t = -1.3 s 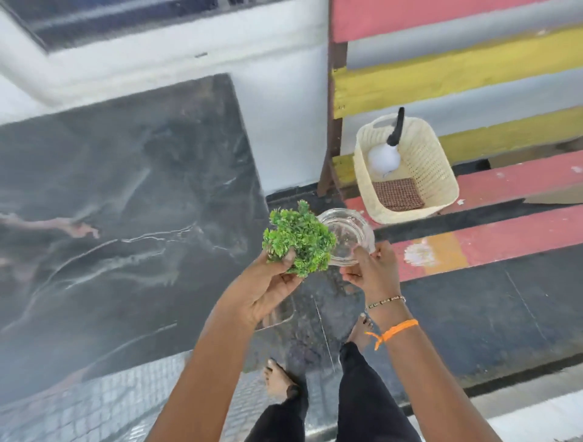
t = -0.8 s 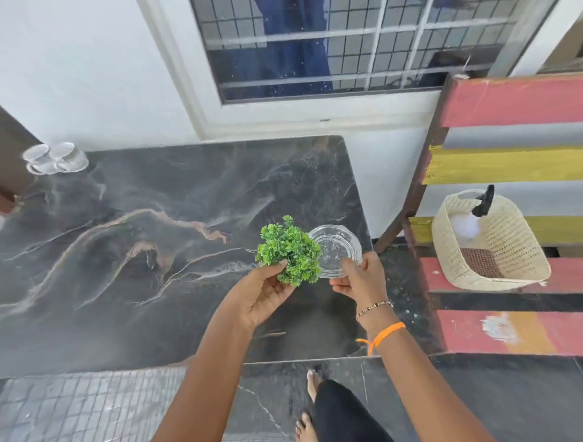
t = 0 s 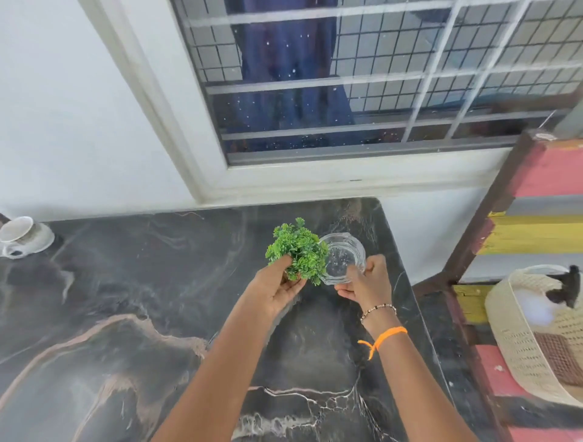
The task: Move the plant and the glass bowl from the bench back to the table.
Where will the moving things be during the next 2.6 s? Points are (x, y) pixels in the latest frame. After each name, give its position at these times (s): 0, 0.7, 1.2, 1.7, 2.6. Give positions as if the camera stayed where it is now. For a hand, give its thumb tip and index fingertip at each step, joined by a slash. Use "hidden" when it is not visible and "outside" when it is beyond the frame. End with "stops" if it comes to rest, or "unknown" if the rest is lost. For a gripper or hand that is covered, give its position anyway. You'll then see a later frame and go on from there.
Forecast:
small green potted plant: (298, 252) (297, 226) (296, 225) (298, 227) (306, 208)
clear glass bowl: (340, 258) (341, 233) (340, 233) (336, 228) (345, 219)
left hand: (294, 262)/(294, 263) (293, 235)/(294, 236) (289, 257)/(292, 240) (313, 249)/(288, 225) (311, 230)/(302, 216)
right hand: (349, 266)/(363, 266) (355, 243)/(363, 239) (333, 256)/(343, 225) (323, 248)/(354, 213) (336, 240)/(362, 210)

